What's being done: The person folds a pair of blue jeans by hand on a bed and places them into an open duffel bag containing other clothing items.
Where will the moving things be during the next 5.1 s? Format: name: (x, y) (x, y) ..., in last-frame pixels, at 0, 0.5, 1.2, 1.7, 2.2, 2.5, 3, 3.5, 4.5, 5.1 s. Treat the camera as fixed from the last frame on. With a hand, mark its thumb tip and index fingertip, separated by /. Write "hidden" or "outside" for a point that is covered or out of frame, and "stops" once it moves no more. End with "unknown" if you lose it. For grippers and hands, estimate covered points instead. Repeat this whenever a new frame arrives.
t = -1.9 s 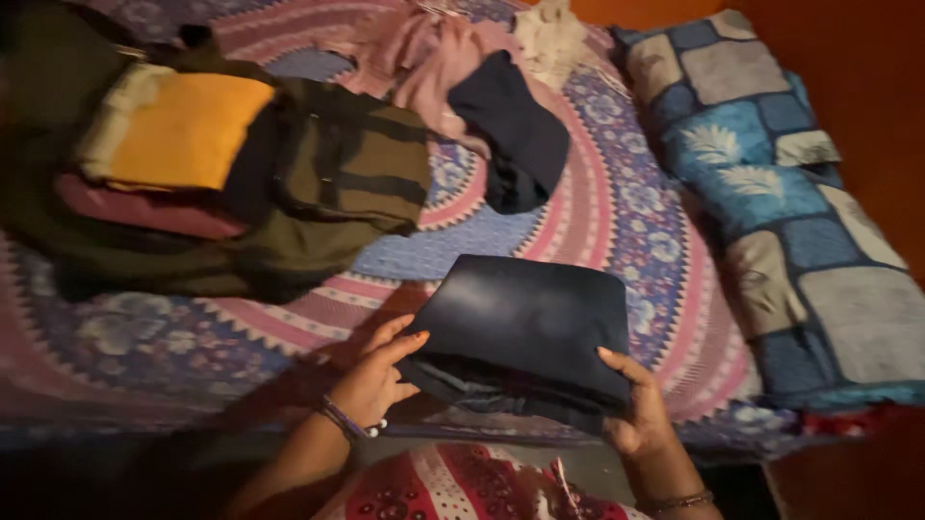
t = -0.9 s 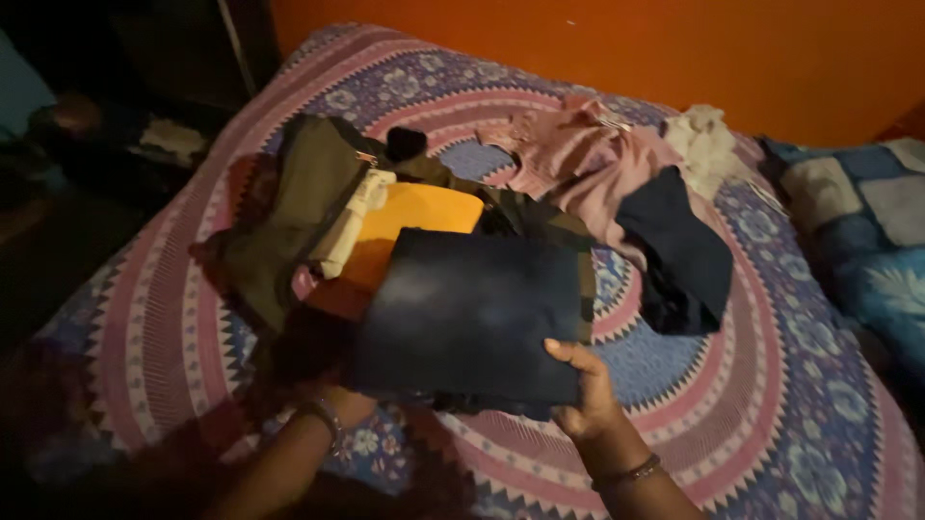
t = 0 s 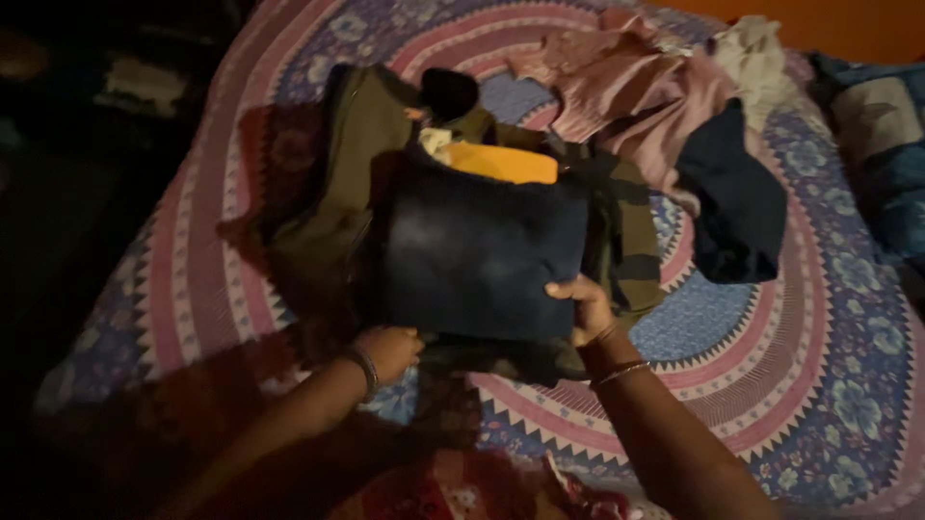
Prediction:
folded blue jeans: (481, 257) (452, 260) (433, 261) (442, 261) (455, 262) (460, 258) (458, 279) (440, 269) (431, 260) (431, 259)
olive green duffel bag: (455, 238) (467, 237) (466, 231) (471, 240) (474, 236) (480, 229) (486, 236) (472, 224) (461, 222) (463, 226)
left hand: (414, 362)/(410, 359) (402, 363)/(418, 352) (416, 361)/(421, 343) (400, 350)/(406, 336) (391, 355)/(394, 339) (338, 293)/(341, 294) (350, 305)/(350, 310) (434, 349)/(454, 337) (466, 330)/(505, 307) (464, 312)/(507, 301)
right hand: (555, 291)/(533, 265) (521, 302)/(512, 278) (489, 307)/(477, 270) (426, 354)/(397, 324) (403, 353)/(389, 336) (393, 323)/(360, 281) (380, 331)/(360, 302) (487, 374)/(483, 358) (498, 365)/(508, 327) (508, 352)/(513, 317)

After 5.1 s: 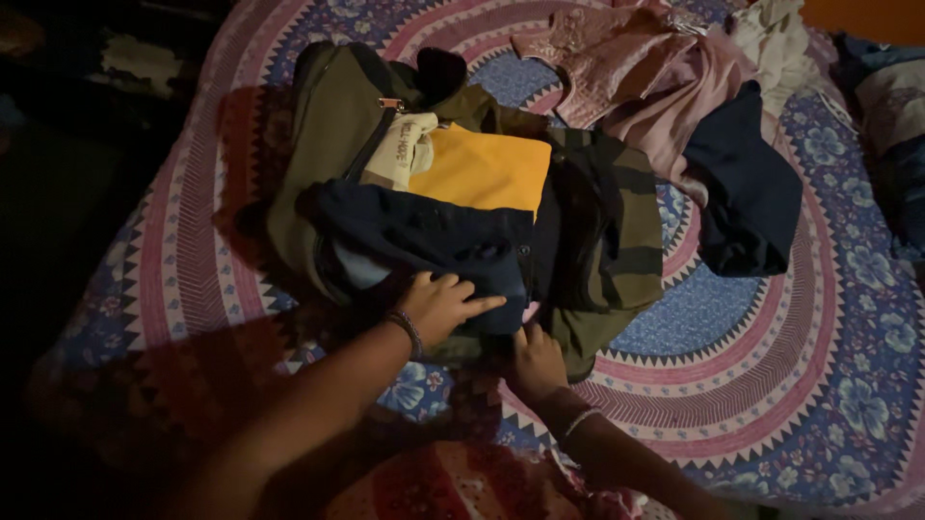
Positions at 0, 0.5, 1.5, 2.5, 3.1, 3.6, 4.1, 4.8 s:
folded blue jeans: (426, 253) (427, 255) (427, 269) (436, 266) (455, 257) (463, 268) (450, 261) (440, 270)
left hand: (459, 309)/(505, 299) (458, 323)/(500, 306) (349, 320)/(351, 314) (322, 256)/(303, 221) (333, 244)/(321, 237) (369, 276)/(337, 236) (476, 331)/(480, 273) (487, 326)/(525, 308)
right hand: (504, 351)/(511, 315) (507, 358)/(513, 345) (385, 318)/(376, 229) (349, 268)/(323, 218) (368, 277)/(348, 232) (390, 287)/(379, 250) (479, 287)/(483, 251) (541, 309)/(563, 313)

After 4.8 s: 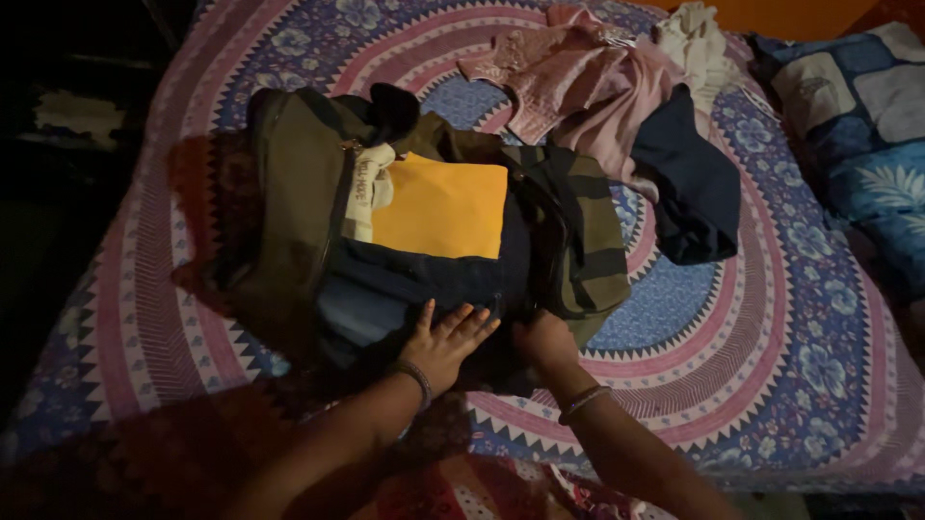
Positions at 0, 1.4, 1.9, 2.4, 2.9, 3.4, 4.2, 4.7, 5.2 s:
folded blue jeans: (408, 296) (399, 302) (395, 329) (395, 329) (395, 329) hidden hidden hidden hidden
olive green duffel bag: (434, 238) (426, 246) (559, 230) stops
left hand: (461, 345)/(495, 323) (456, 386)/(492, 352) (521, 462)/(536, 400) outside/(654, 478) outside outside outside outside/(893, 456) (790, 398)/(751, 354)
right hand: (511, 322)/(533, 322) (497, 374)/(545, 331) (534, 465)/(576, 422) outside/(711, 516) outside outside outside outside (907, 470)/(916, 429)

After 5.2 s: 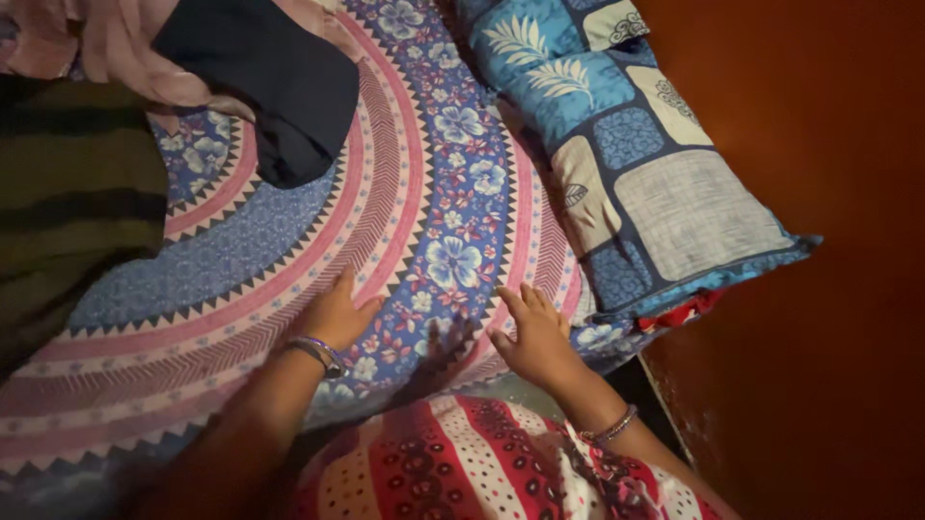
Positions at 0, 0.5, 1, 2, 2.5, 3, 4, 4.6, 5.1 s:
navy trousers: (282, 79) (282, 79) (304, 68) (323, 87) (402, 163) (579, 220) (835, 511) (809, 519) (800, 514)
left hand: (378, 302)/(345, 264) (378, 237)/(342, 205) (379, 191)/(336, 160) (376, 136)/(369, 146) (447, 163)/(461, 164) (550, 294)/(556, 253) (793, 450)/(803, 445) (757, 454)/(752, 427) (627, 368)/(665, 355)
right hand: (493, 337)/(502, 289) (477, 279)/(488, 241) (454, 241)/(461, 207) (422, 212)/(446, 164) (480, 234)/(479, 198) (662, 247)/(666, 227) outside/(861, 468) (826, 517)/(835, 487) outside

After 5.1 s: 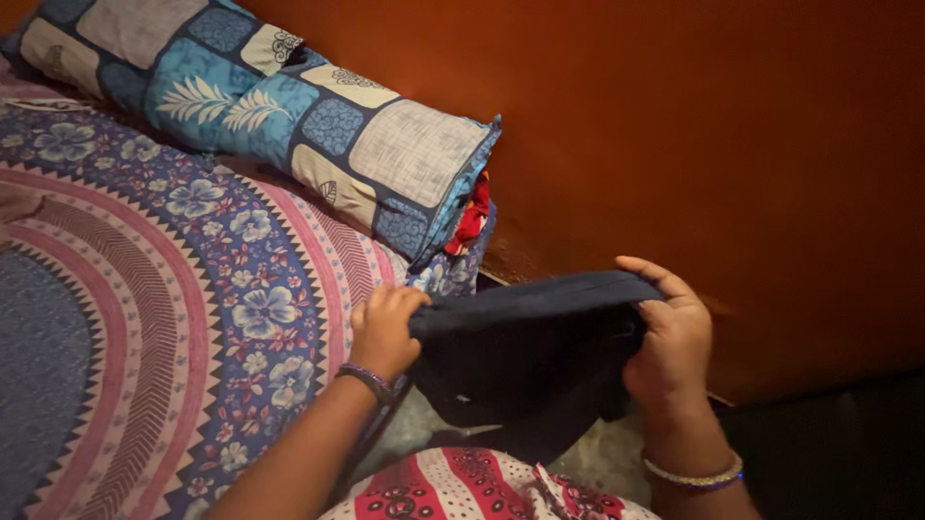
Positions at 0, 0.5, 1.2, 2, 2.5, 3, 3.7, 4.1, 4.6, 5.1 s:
navy trousers: (528, 354) (496, 324) (492, 357) (506, 354) (481, 338) (478, 327) (507, 342) (481, 358) (494, 339) (495, 349)
left hand: (410, 335)/(424, 302) (450, 258)/(438, 235) (450, 345)/(441, 309) (399, 261)/(419, 247) (401, 255)/(380, 257) (413, 226)/(395, 228) (439, 319)/(464, 248) (446, 280)/(426, 257) (456, 259)/(421, 247) (451, 278)/(436, 277)
right hand: (633, 303)/(624, 260) (588, 338)/(592, 308) (544, 297)/(546, 288) (630, 302)/(635, 292) (581, 329)/(567, 309) (569, 336)/(575, 323) (646, 281)/(645, 265) (573, 347)/(571, 302) (608, 294)/(632, 246) (620, 300)/(620, 289)

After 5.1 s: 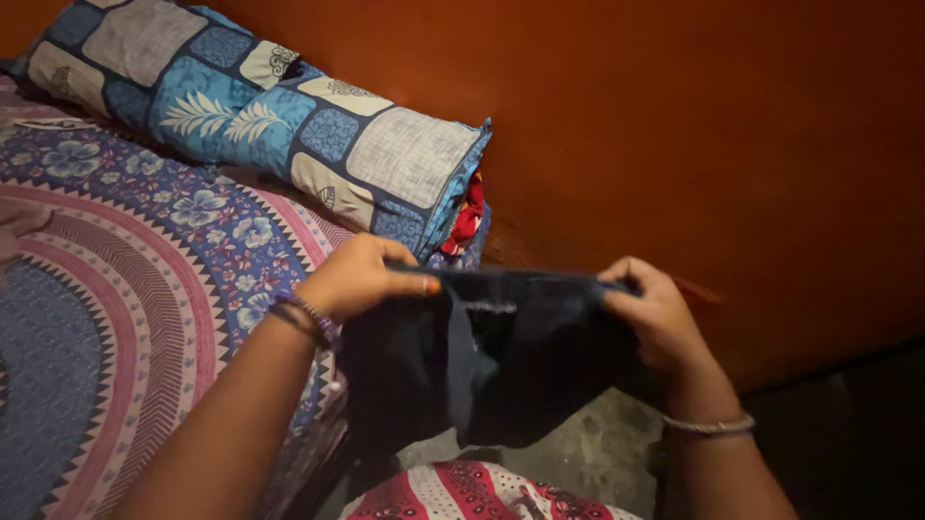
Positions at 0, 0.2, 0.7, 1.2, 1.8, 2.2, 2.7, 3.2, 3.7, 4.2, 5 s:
navy trousers: (484, 354) (496, 339) (475, 363) (485, 336) (493, 324) (540, 280) (495, 266) (441, 287) (249, 358) (138, 448) (165, 266)
left hand: (435, 287)/(421, 287) (458, 253)/(438, 258) (469, 240)/(505, 263) (482, 284)/(483, 262) (470, 223)/(445, 205) (544, 404)/(556, 382) (513, 322)/(520, 309) (292, 302)/(311, 273) outside outside outside/(15, 344)
right hand: (602, 297)/(601, 286) (562, 263)/(567, 260) (493, 292)/(530, 239) (558, 289)/(555, 229) (566, 264)/(565, 249) (574, 211)/(567, 201) (627, 186)/(604, 164) (672, 210)/(649, 200) (542, 229)/(523, 221) (362, 288)/(348, 286) (347, 138)/(335, 126)

